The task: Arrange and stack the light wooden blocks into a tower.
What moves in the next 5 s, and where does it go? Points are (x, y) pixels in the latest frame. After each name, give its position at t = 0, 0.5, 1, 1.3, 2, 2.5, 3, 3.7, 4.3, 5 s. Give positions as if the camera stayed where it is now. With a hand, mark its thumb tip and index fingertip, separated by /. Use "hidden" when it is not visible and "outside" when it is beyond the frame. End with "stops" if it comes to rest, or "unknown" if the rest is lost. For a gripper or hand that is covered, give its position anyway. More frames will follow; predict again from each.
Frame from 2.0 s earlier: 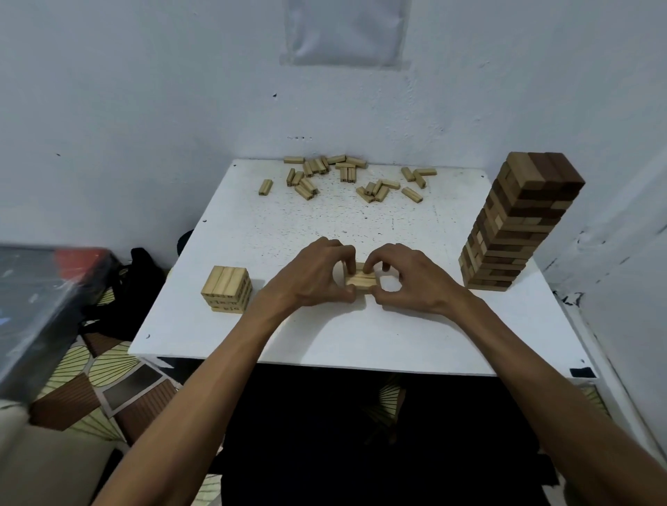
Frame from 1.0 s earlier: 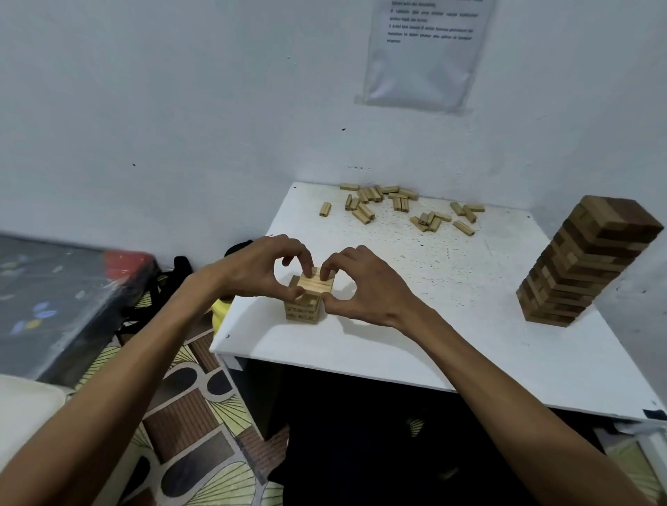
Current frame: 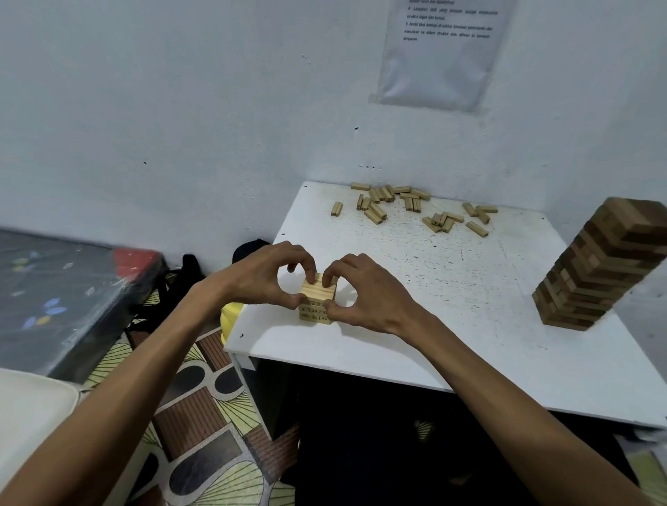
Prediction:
pair of light wooden blocks: (432, 222) (432, 222) (432, 222) (432, 222) (432, 222) (437, 223) (433, 240) (440, 308) (432, 319) (431, 319)
light wooden block: (442, 219) (442, 219) (442, 219) (442, 219) (442, 219) (447, 224) (450, 252) (452, 311) (447, 318) (444, 320)
left hand: (301, 301)/(313, 282) (305, 299)/(314, 265) (336, 245)/(339, 236) (375, 256)/(373, 234) (437, 233)/(434, 215) (440, 229)/(432, 221) (440, 248)/(429, 245) (437, 308)/(432, 306) (420, 319)/(422, 305) (439, 331)/(430, 308)
right hand: (328, 307)/(327, 283) (325, 309)/(334, 267) (361, 274)/(359, 257) (401, 271)/(403, 245) (458, 242)/(462, 233) (449, 234)/(451, 231) (450, 259)/(454, 249) (456, 323)/(457, 309) (454, 333)/(450, 319) (444, 333)/(446, 318)

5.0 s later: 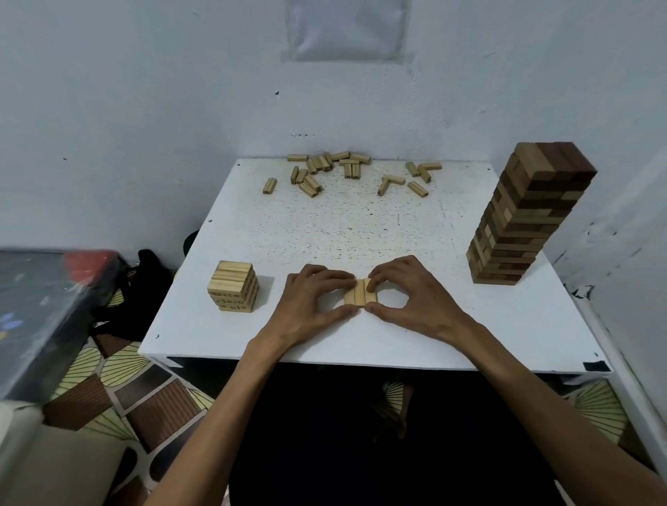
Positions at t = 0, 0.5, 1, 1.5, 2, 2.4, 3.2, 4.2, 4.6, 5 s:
pair of light wooden blocks: (355, 293) (356, 293) (352, 270) (292, 255) (226, 264) (216, 271) stops
light wooden block: (370, 292) (370, 292) (368, 271) (308, 256) (243, 266) (234, 273) (236, 273) stops
left hand: (359, 306)/(357, 282) (360, 307)/(356, 283) (355, 284)/(353, 266) (293, 268)/(293, 254) (225, 276)/(231, 246) (214, 285)/(219, 241) (218, 283)/(223, 242) (218, 285)/(225, 244) (192, 232)/(221, 232) (253, 217)/(259, 206)
right hand: (368, 306)/(370, 290) (369, 307)/(370, 291) (367, 286)/(366, 267) (303, 271)/(306, 252) (236, 282)/(242, 255) (224, 290)/(232, 251) (229, 289)/(235, 252) (230, 290)/(236, 252) (244, 260)/(247, 236) (275, 231)/(282, 203)

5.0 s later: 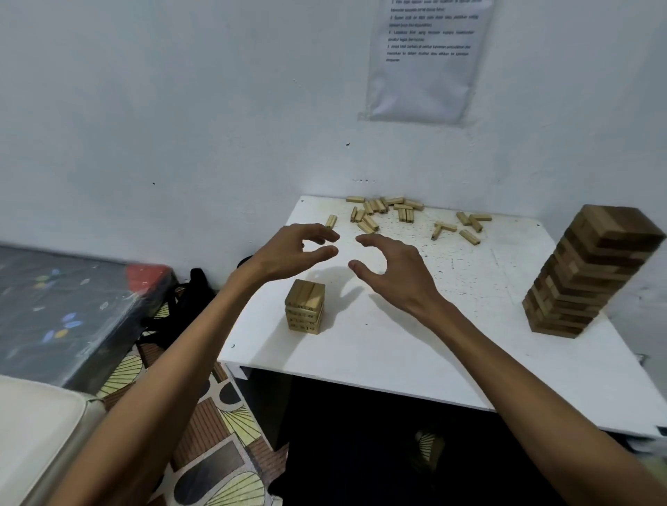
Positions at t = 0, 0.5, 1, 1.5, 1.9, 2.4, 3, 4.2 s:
light wooden block: (330, 221) (332, 219) (333, 217) (339, 214) (377, 248) (388, 312) (412, 314) (420, 315)
pair of light wooden blocks: (367, 226) (367, 226) (367, 225) (373, 220) (410, 273) (412, 326) (411, 327) (418, 327)
left hand: (335, 247)/(338, 239) (338, 233)/(339, 223) (333, 219)/(331, 222) (331, 217)/(334, 216) (369, 251)/(372, 246) (378, 314)/(382, 308) (399, 324)/(396, 295) (409, 335)/(412, 314)
right hand: (354, 261)/(360, 237) (372, 233)/(377, 219) (369, 229)/(375, 222) (385, 227)/(385, 220) (420, 282)/(422, 270) (423, 337)/(422, 326) (422, 337)/(429, 302) (427, 340)/(421, 314)

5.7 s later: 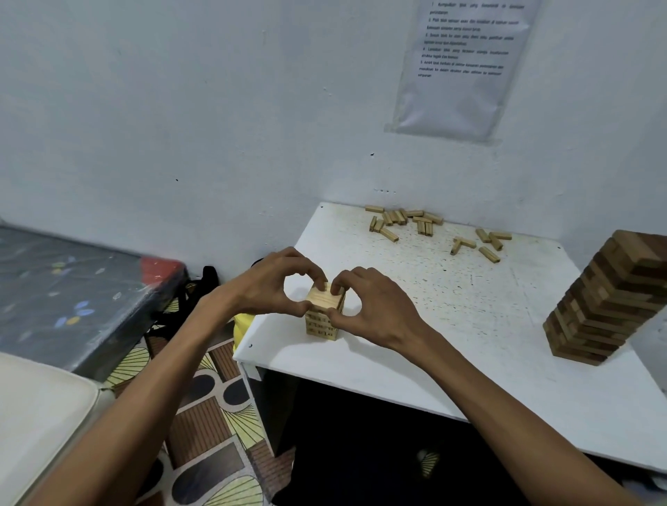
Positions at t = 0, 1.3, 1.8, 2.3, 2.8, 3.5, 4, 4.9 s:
left hand: (306, 307)/(325, 287) (310, 306)/(327, 285) (293, 257)/(320, 267) (297, 261)/(331, 264) (294, 262)/(330, 265) (294, 263)/(328, 266) (294, 253)/(321, 258) (373, 237)/(372, 224)
right hand: (330, 312)/(335, 293) (331, 311)/(337, 292) (368, 269)/(352, 267) (367, 264)/(346, 256) (359, 262)/(343, 252) (363, 265)/(348, 256) (366, 265)/(357, 259) (408, 256)/(412, 239)

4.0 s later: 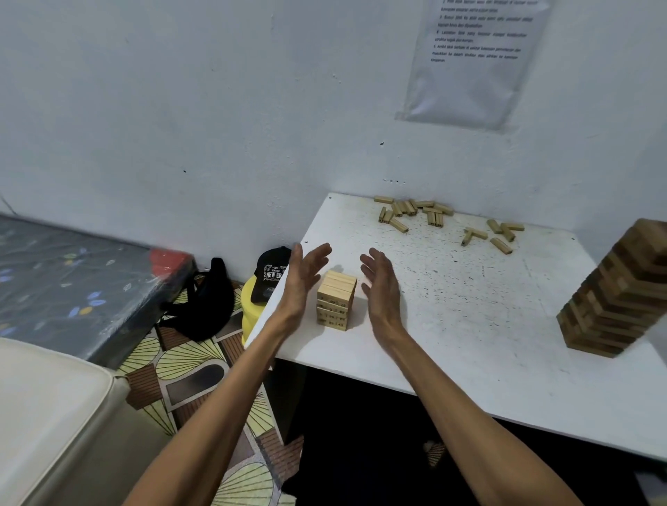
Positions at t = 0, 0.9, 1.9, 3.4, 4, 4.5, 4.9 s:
pair of light wooden blocks: (386, 215) (386, 215) (398, 213) (438, 321) (438, 325) (442, 327) (443, 329)
light wooden block: (399, 224) (399, 224) (426, 230) (452, 329) (457, 329) (461, 329) (462, 332)
left hand: (304, 243)/(331, 248) (383, 227)/(382, 214) (394, 224)/(395, 218) (437, 333)/(433, 309) (438, 339)/(438, 308) (444, 341)/(443, 310) (449, 343)/(442, 308)
right hand: (377, 255)/(367, 250) (419, 247)/(423, 230) (432, 237)/(432, 231) (458, 330)/(453, 312) (454, 343)/(452, 327) (455, 346)/(455, 320) (455, 347)/(455, 322)

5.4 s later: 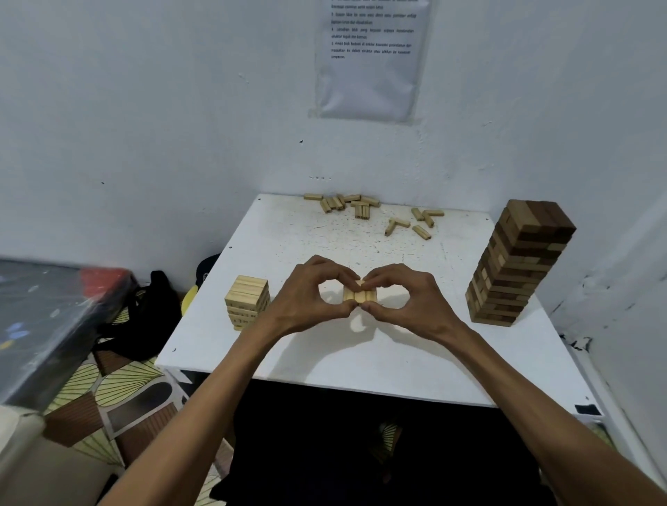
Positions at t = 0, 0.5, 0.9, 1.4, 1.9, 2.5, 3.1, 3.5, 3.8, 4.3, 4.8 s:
pair of light wooden blocks: (354, 293) (300, 274) (241, 283) stops
light wooden block: (370, 294) (317, 277) (256, 287) stops
left hand: (353, 304)/(357, 288) (298, 287)/(306, 260) (236, 296)/(243, 263) (229, 293)/(236, 258) (230, 295)/(236, 260) (234, 296)/(241, 261) (235, 297)/(244, 263) (205, 249)/(234, 251) (241, 250)/(256, 241) (333, 264)/(332, 239) (376, 243)/(378, 221)
right hand: (366, 305)/(366, 285) (310, 290)/(315, 270) (243, 299)/(256, 271) (237, 298)/(251, 269) (238, 298)/(251, 269) (241, 299)/(254, 271) (241, 298)/(255, 266) (274, 265)/(277, 255) (293, 273)/(302, 247) (369, 269)/(377, 242) (402, 242)/(415, 232)

